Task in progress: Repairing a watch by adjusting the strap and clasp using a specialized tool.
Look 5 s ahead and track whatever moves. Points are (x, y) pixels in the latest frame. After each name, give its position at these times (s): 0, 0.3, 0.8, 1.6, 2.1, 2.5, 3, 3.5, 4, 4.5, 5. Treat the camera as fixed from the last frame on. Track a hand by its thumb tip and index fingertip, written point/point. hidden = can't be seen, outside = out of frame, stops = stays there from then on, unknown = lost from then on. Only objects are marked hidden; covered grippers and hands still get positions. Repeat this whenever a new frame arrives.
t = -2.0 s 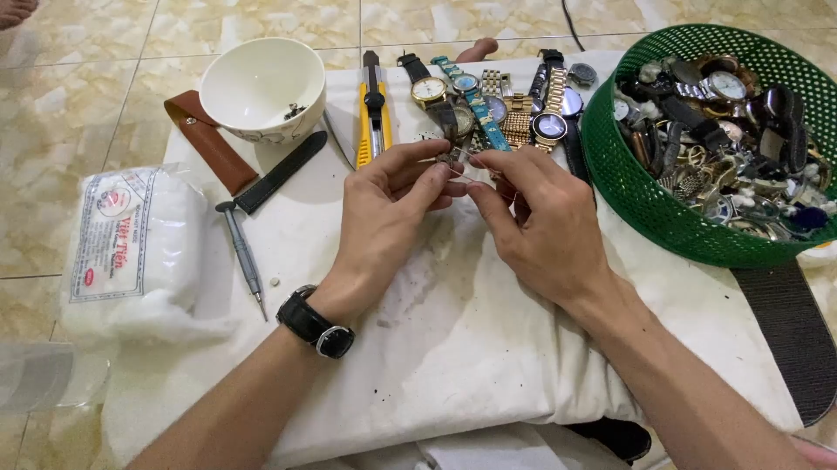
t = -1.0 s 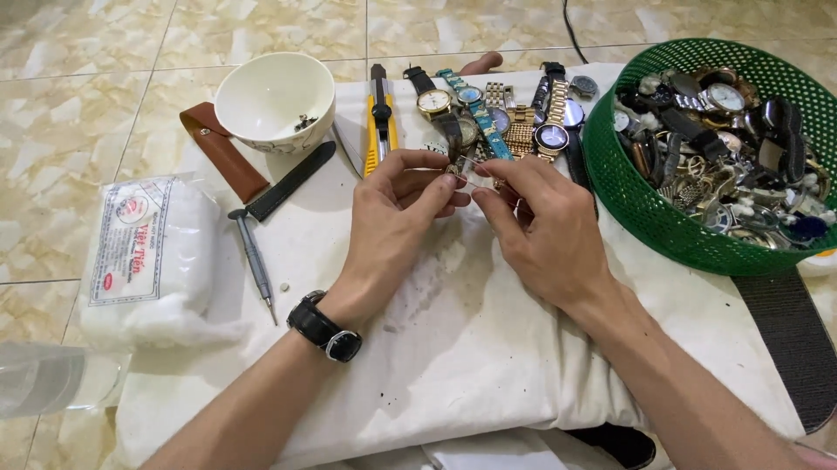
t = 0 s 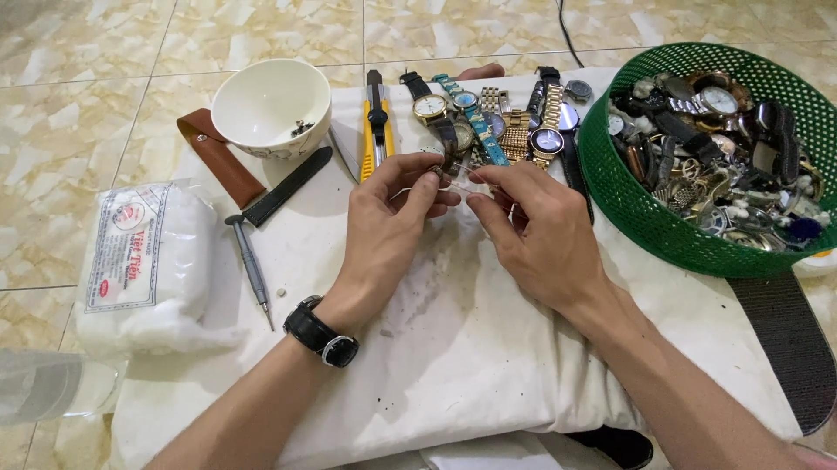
left hand: (429, 175)/(440, 158) (434, 178)/(441, 158) (445, 184)/(440, 151) (448, 188)/(447, 155) (453, 190)/(447, 158) (451, 190)/(447, 156) (453, 191)/(449, 158) (447, 188)/(449, 151) (448, 189)/(449, 155) stops

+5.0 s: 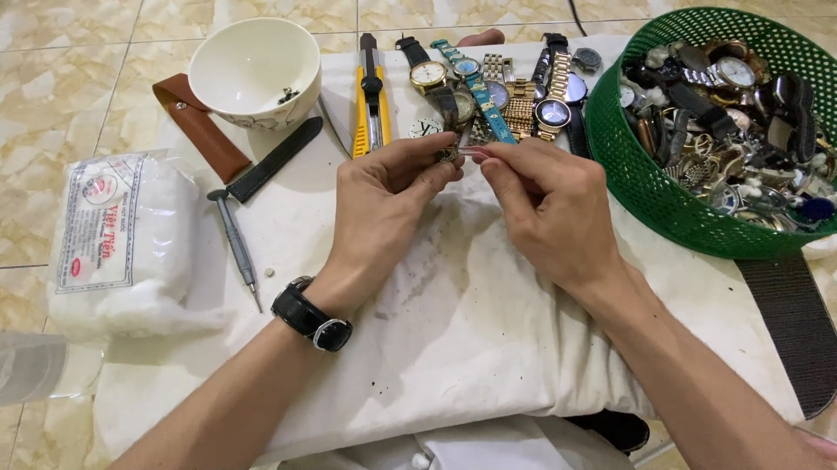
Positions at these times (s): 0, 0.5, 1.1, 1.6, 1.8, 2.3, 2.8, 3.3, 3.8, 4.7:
left hand: (453, 170)/(453, 132) (452, 170)/(454, 132) (453, 178)/(460, 142) (457, 181)/(464, 146) (457, 178)/(461, 143) (456, 170)/(452, 134) (468, 172)/(453, 138) (471, 174)/(451, 140) (471, 179)/(454, 144) (462, 178)/(456, 145)
right hand: (484, 155)/(472, 153) (485, 157)/(473, 155) (495, 158)/(477, 166) (498, 163)/(479, 167) (500, 165)/(481, 163) (486, 157)/(478, 152) stops

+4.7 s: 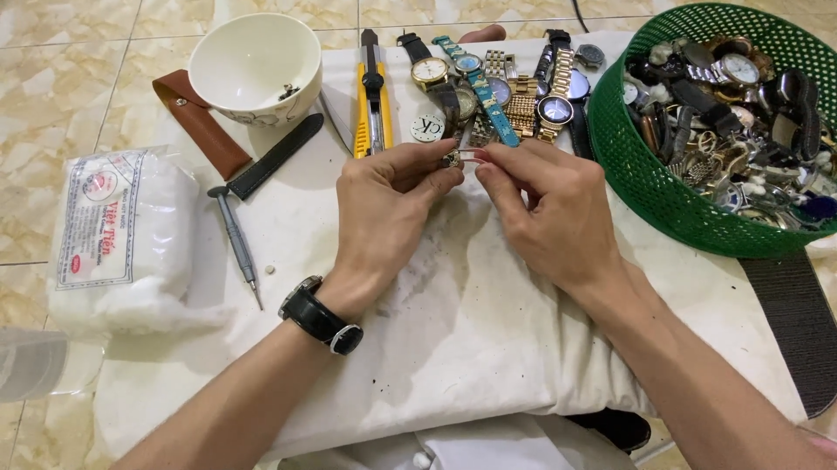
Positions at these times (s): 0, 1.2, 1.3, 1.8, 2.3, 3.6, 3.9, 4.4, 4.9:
small metal watch movement: (451, 159) (450, 159) (450, 158) (448, 158) (452, 159) (445, 143) stops
left hand: (462, 175)/(456, 142) (462, 176)/(456, 141) (463, 175)/(456, 141) (460, 173)/(453, 140) (462, 176)/(458, 143) (450, 155)/(443, 123) (449, 152)/(443, 116) (456, 156)/(444, 117) (461, 161)/(445, 131)

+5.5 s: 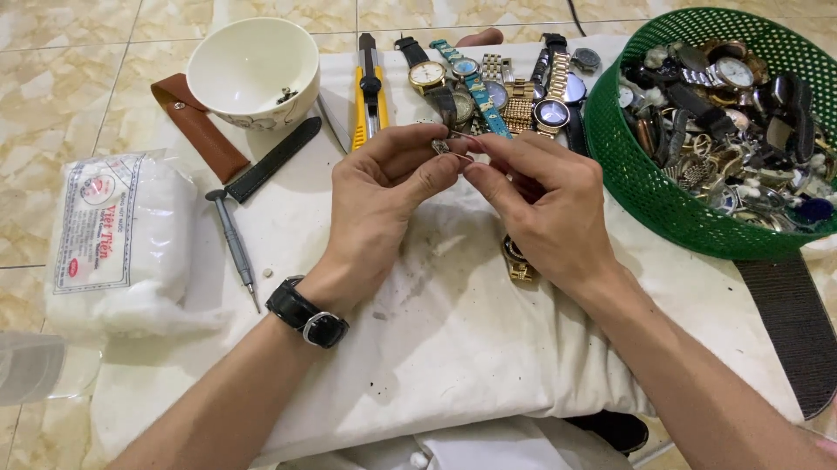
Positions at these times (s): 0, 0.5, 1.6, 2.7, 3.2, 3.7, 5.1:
left hand: (460, 157)/(444, 125) (447, 165)/(452, 120) (429, 149)/(444, 112) (432, 150)/(439, 137) (435, 154)/(440, 137) stops
right hand: (469, 163)/(467, 143) (475, 163)/(471, 135) (476, 168)/(473, 134) (480, 164)/(476, 137) stops

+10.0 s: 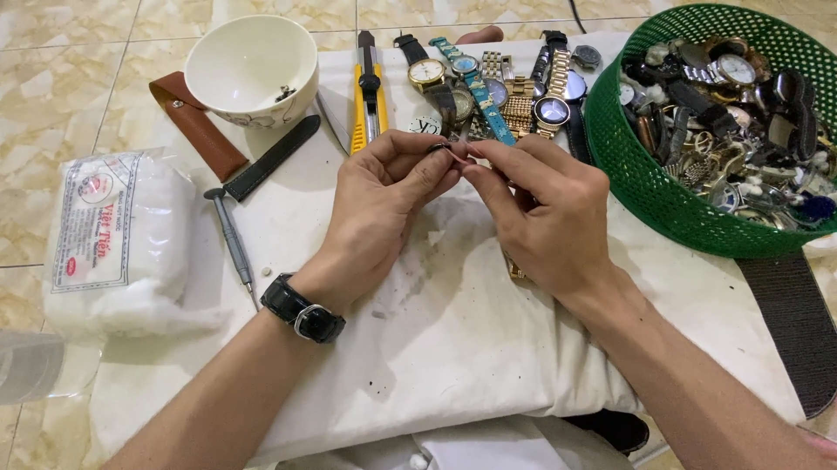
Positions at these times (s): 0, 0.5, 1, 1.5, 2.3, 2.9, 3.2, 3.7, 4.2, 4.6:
left hand: (438, 159)/(444, 144) (439, 159)/(446, 145) (441, 160)/(449, 141) (435, 156)/(431, 136) (422, 148)/(436, 128) (425, 154)/(440, 126) (428, 154)/(445, 123) (428, 157)/(439, 130) (422, 149)/(443, 125) (419, 143)/(441, 130)

